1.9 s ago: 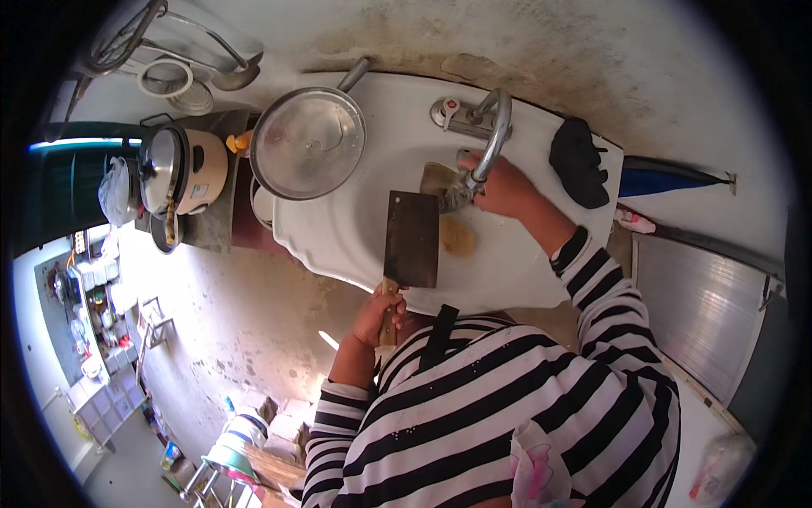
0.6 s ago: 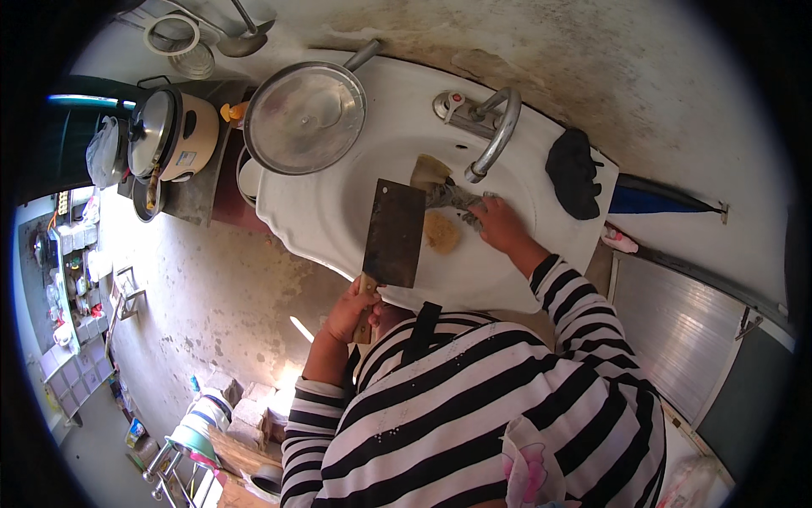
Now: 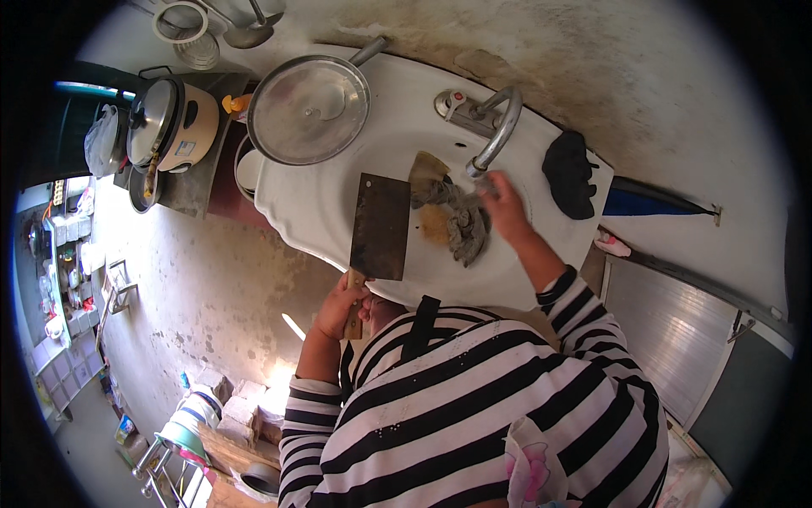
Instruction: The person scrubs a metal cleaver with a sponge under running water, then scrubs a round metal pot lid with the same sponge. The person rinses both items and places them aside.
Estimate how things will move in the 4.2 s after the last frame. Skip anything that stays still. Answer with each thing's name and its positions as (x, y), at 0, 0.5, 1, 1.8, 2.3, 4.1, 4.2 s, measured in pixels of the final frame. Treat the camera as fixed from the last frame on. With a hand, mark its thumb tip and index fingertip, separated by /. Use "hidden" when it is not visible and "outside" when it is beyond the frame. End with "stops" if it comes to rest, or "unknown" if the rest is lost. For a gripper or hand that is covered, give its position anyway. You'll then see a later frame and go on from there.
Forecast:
metal cleaver with wooden handle: (379, 230) (378, 232) (386, 227) (385, 235) (440, 204) (372, 232) (371, 232)
yellow scouring sponge: (434, 225) (456, 199) (436, 138) (424, 191) (505, 213) (369, 237) (370, 233)
left hand: (364, 288)/(370, 277) (364, 294)/(368, 283) (370, 285)/(376, 276) (374, 295)/(377, 285) (418, 254)/(422, 247) (372, 286)/(357, 283) (373, 286)/(357, 283)
right hand: (480, 192)/(484, 180) (465, 204)/(463, 187) (450, 140)/(442, 125) (424, 190)/(424, 168) (512, 215)/(511, 198) (382, 247)/(375, 238) (385, 235)/(379, 227)

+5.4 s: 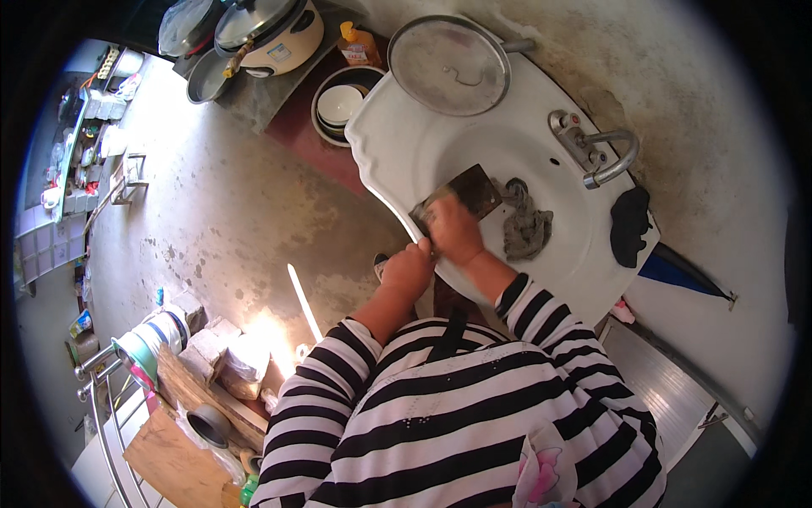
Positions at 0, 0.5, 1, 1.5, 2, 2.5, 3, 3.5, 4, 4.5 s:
metal cleaver with wooden handle: (454, 203) (455, 204) (445, 191) (441, 184) (445, 191) (441, 191) (441, 193) (445, 197) stops
yellow scouring sponge: (433, 206) (432, 220) (441, 214) (408, 202) (445, 191) (474, 188) (477, 177) (484, 164) (450, 174) (451, 195)
left hand: (433, 262)/(420, 250) (433, 261)/(420, 251) (426, 245)/(410, 233) (420, 243)/(405, 232) (424, 246)/(410, 234) stops
right hand: (438, 210)/(440, 203) (430, 234)/(429, 229) (440, 232)/(436, 224) (419, 197)/(420, 187) (449, 194)/(455, 187) (476, 187)/(482, 182) (474, 171)/(479, 167) (476, 159)/(485, 158) (446, 177)/(453, 174) (452, 204)/(457, 198)

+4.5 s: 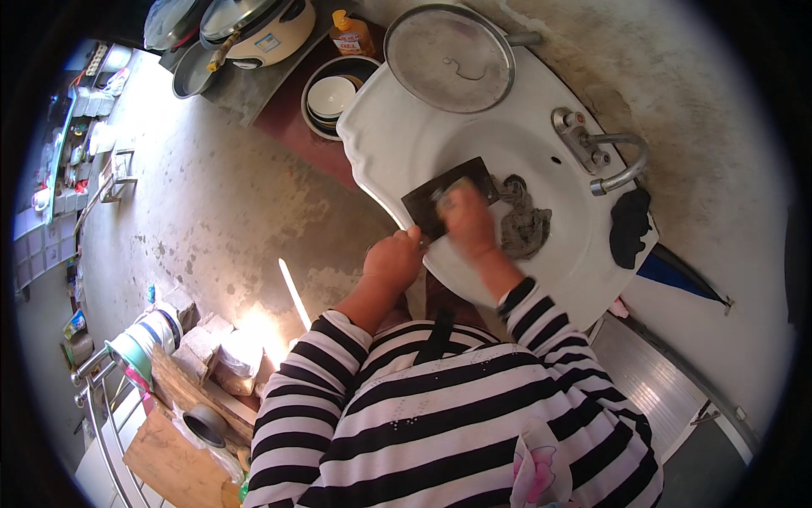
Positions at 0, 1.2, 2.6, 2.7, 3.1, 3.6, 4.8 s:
metal cleaver with wooden handle: (448, 201) (446, 197) (490, 198) (493, 199) (507, 213) (499, 223) (499, 217)
yellow scouring sponge: (450, 194) (436, 181) (553, 153) (550, 148) (541, 141) (501, 196) (495, 195)
left hand: (422, 251)/(410, 240) (424, 250)/(410, 237) (457, 253)/(443, 243) (462, 241)/(457, 245) (473, 225)/(479, 244) (477, 231)/(472, 248) (483, 236)/(472, 249)
right hand: (451, 204)/(456, 198) (430, 186)/(439, 180) (559, 140)/(562, 140) (555, 132)/(559, 133) (548, 124)/(553, 129) (505, 208)/(508, 196) (507, 199)/(505, 195)

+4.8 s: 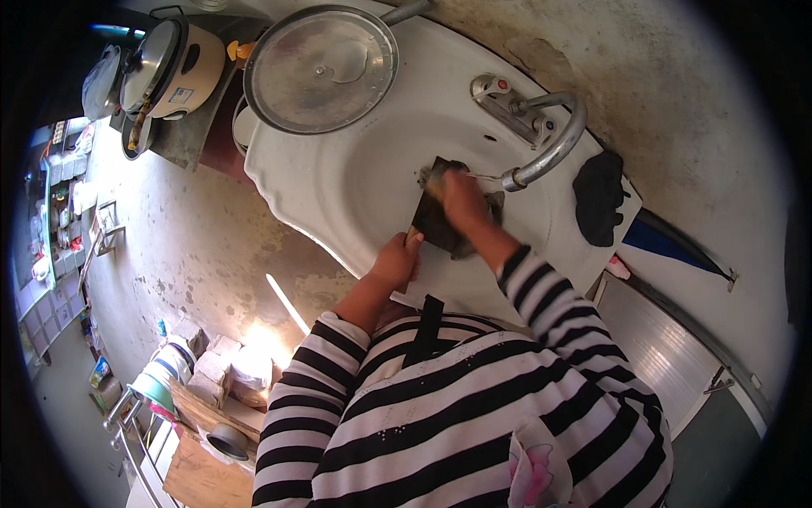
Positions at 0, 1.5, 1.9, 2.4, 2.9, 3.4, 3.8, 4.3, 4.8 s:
yellow scouring sponge: (436, 184) (442, 155) (428, 162) (453, 165) (455, 167) (445, 170) (439, 157) (441, 160) (443, 180)
left hand: (422, 235)/(417, 249) (407, 230)/(416, 240) (409, 230)/(416, 239) (407, 229)/(417, 239) (407, 230)/(416, 240) (406, 230)/(415, 239) (407, 230)/(415, 236) (409, 230)/(419, 241) (404, 225)/(415, 235)
right hand: (450, 186)/(448, 182) (450, 163)/(451, 157) (436, 172)/(436, 168) (456, 175)/(457, 171) (458, 177)/(460, 172) (448, 184)/(450, 178) (444, 169)/(445, 164) (445, 169)/(451, 163) (448, 194)/(448, 187)

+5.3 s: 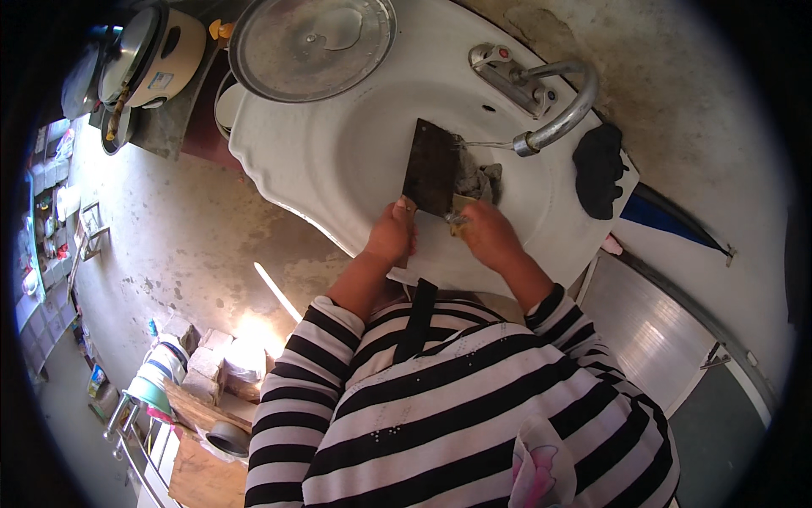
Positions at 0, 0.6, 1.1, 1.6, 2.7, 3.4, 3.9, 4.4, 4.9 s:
yellow scouring sponge: (461, 215) (468, 186) (500, 176) (467, 159) (419, 195) (457, 137) (454, 133) (462, 142) (458, 145)
left hand: (403, 199)/(410, 207) (403, 198)/(412, 208) (422, 227)/(418, 209) (408, 238)/(398, 219) (413, 235)/(404, 221) (412, 229)/(403, 223) (413, 228)/(410, 220) (411, 226)/(407, 222) (408, 231)/(401, 220)
right hand: (462, 223)/(461, 208) (469, 186)/(473, 171) (500, 176)/(505, 166) (466, 165)/(470, 152) (432, 190)/(434, 183) (448, 147)/(454, 145) (445, 147)/(451, 140) (457, 152)/(461, 154) (452, 157)/(456, 153)

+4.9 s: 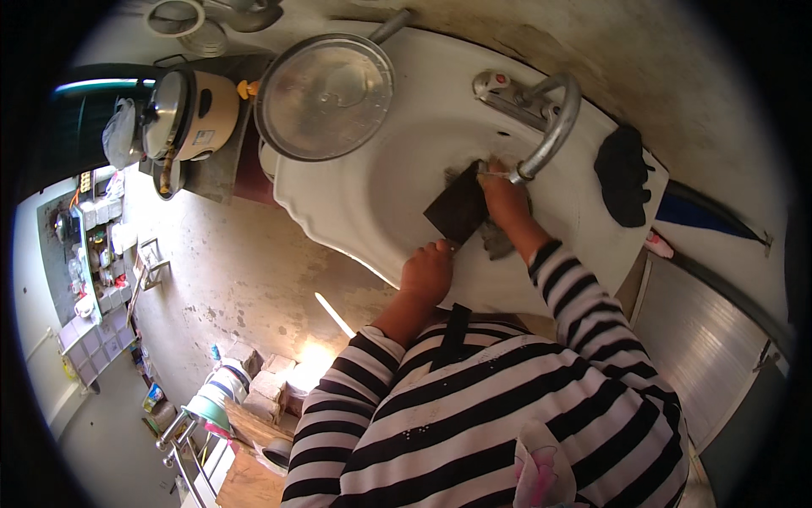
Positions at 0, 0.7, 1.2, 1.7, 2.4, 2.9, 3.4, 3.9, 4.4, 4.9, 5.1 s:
metal cleaver with wooden handle: (459, 206) (464, 206) (455, 207) (453, 206) (469, 211) (468, 210) (463, 218) (477, 212) (472, 190) (440, 179) (466, 193)
yellow scouring sponge: (486, 171) (533, 185) (446, 180) (445, 196) (502, 190) (453, 225) (450, 187) (532, 171) (467, 174) (502, 144) (485, 116)
left hand: (447, 259)/(439, 249) (450, 260)/(450, 249) (426, 239)/(444, 246) (424, 239)/(443, 245) (455, 258)/(449, 250) (456, 272)/(448, 256) (455, 273)/(449, 256) (458, 273)/(450, 253) (428, 237)/(448, 236) (430, 259)/(415, 233) (436, 256)/(434, 234)
right hand: (481, 183)/(485, 179) (526, 171)/(536, 159) (447, 200)/(450, 184) (448, 207)/(450, 191) (497, 185)/(503, 180) (465, 223)/(465, 221) (455, 201)/(456, 192) (548, 161)/(544, 147) (470, 191)/(475, 173) (504, 146)/(505, 113) (495, 118)/(485, 86)

